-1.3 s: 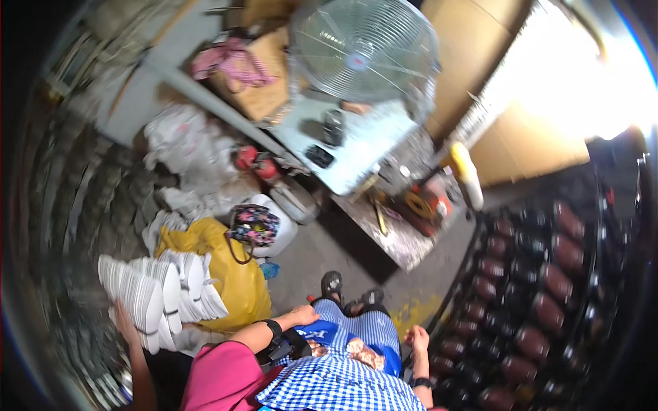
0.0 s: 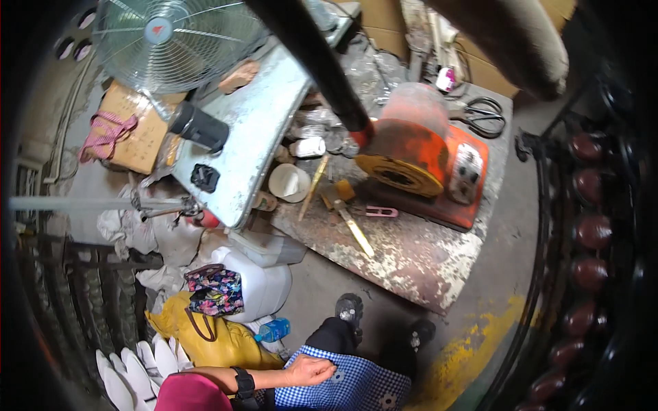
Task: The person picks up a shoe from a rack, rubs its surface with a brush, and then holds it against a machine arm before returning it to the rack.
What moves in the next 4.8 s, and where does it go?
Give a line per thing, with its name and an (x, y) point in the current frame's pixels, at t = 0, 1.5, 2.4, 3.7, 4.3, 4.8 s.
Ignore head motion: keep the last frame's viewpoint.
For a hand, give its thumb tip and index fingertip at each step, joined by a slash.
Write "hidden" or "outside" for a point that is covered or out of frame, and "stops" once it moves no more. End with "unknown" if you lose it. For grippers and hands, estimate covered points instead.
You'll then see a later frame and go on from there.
left hand: (333, 369)/(324, 371) (311, 365)/(311, 361) (300, 364)/(294, 357) (307, 388)/(306, 382) (304, 365)/(302, 363) (314, 366)/(312, 362)
right hand: (382, 387)/(384, 381) (503, 347)/(512, 333) (440, 343)/(446, 330) (452, 367)/(463, 355) (427, 376)/(444, 382) (452, 384)/(454, 394)

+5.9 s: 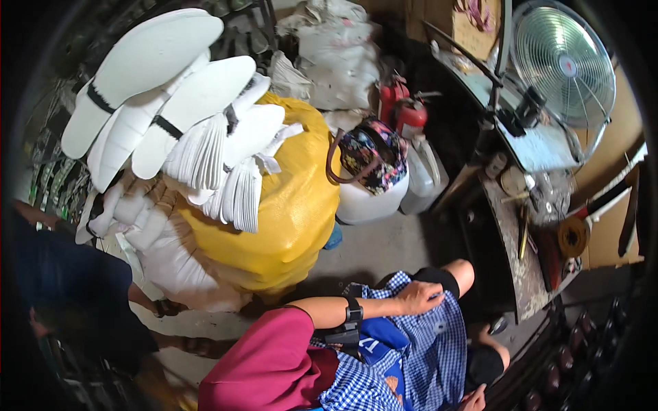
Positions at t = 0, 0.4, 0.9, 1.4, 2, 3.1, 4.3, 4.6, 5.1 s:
black wheeled shoe rack: (581, 365) (581, 365) (581, 365) (581, 365) hidden outside outside stops
left hand: (442, 297)/(436, 294) (440, 299)/(433, 295) (430, 260)/(427, 255) (422, 252)/(419, 246) (430, 257)/(428, 252) (445, 268)/(441, 265) (444, 269)/(441, 265) (446, 277)/(444, 273) (453, 283)/(451, 279)
right hand: (475, 389)/(469, 392) (503, 384)/(495, 388) (500, 405)/(500, 401) outside outside outside (565, 410)/(568, 401) unknown

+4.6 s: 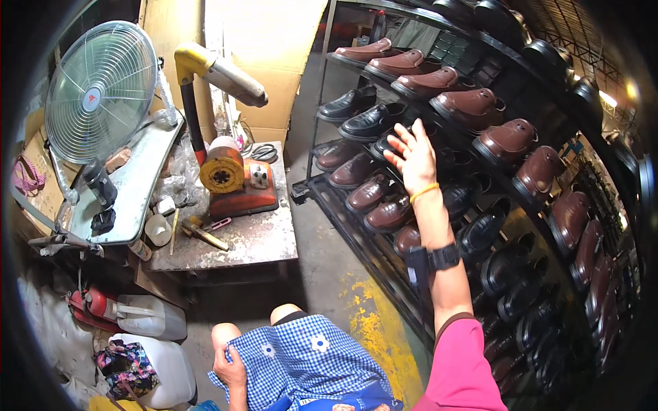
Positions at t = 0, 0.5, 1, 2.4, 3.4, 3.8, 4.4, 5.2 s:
brown leather loafer: (363, 51) (363, 51) (363, 51) (350, 114) (286, 138) (278, 126) (270, 124) (278, 126)
left hand: (229, 348)/(226, 348) (236, 342)/(233, 342) (240, 337)/(234, 331) (244, 327)/(241, 328) (240, 338)/(238, 339) stops
right hand: (419, 123)/(410, 123) (411, 82)/(401, 89) (371, 75)/(364, 89) (329, 166)/(331, 143) (312, 147)/(302, 154) (303, 129)/(288, 137) (293, 121)/(282, 132) (291, 127)/(297, 135)

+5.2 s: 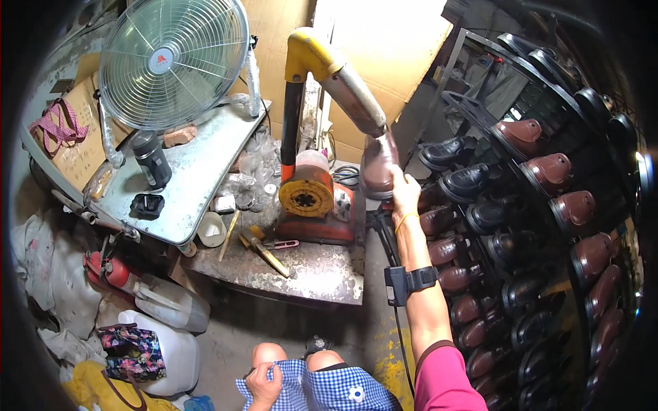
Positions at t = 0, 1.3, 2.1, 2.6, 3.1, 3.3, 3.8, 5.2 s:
brown leather loafer: (379, 162) (473, 98) stops
brown leather loafer: (517, 136) (517, 136) (489, 135) (432, 202) (384, 167) (384, 158) (382, 163) (445, 190)
right hand: (393, 167)/(393, 175) (471, 104)/(467, 114) (482, 162)/(477, 168) (447, 245)/(440, 238) (404, 187)/(391, 190) (402, 172)/(387, 175) (390, 177)/(416, 176) (448, 249)/(475, 238)

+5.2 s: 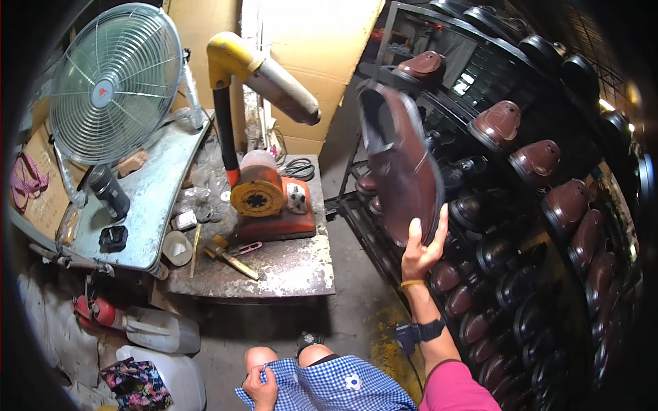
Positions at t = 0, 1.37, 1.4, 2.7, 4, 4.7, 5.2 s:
brown leather loafer: (403, 164) (450, 83) stops
brown leather loafer: (497, 123) (431, 180) (422, 183) (323, 146) (358, 208) (278, 338) (258, 351)
left hand: (268, 370)/(264, 370) (263, 371)/(261, 372) (263, 371)/(261, 372) (264, 374)/(261, 375) (266, 373)/(262, 372) (274, 371)/(260, 354) (270, 364)/(271, 352)
right hand: (415, 223)/(442, 208) (443, 231)/(442, 212) (436, 237)/(434, 217) (350, 156)/(332, 153) (396, 245)/(379, 239) (347, 360)/(340, 317) (321, 360)/(318, 315)

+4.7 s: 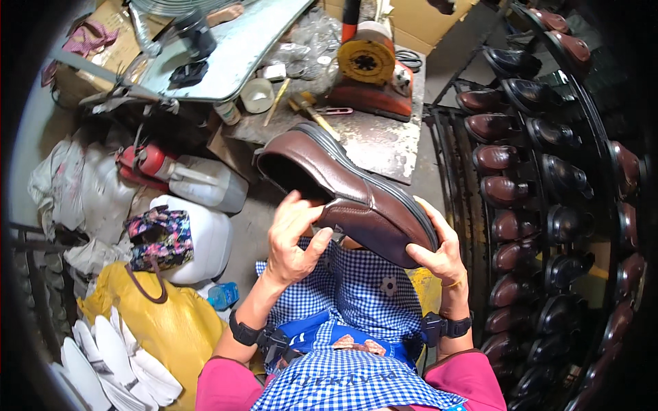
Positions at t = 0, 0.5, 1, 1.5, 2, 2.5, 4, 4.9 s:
brown leather loafer: (350, 195) (325, 203) (297, 216) (241, 219) (247, 222) (247, 226) (210, 264) (221, 267)
wooden-handled brush: (319, 119) (319, 119) (319, 119) (312, 107) (272, 82) (269, 86) (237, 202) (226, 209)
left hand: (331, 232)/(322, 209) (329, 224)/(332, 212) (256, 217)/(275, 214) (209, 230)/(224, 220) (221, 234)/(234, 227) (222, 239)/(233, 232) (239, 270)/(234, 267) (206, 275)/(213, 266)
right hand: (410, 248)/(417, 200) (381, 239)/(395, 189) (375, 156)/(381, 138) (330, 115)/(333, 112) (295, 91)/(301, 86) (280, 90)/(281, 89) (294, 206)/(286, 195) (289, 216)/(273, 204)

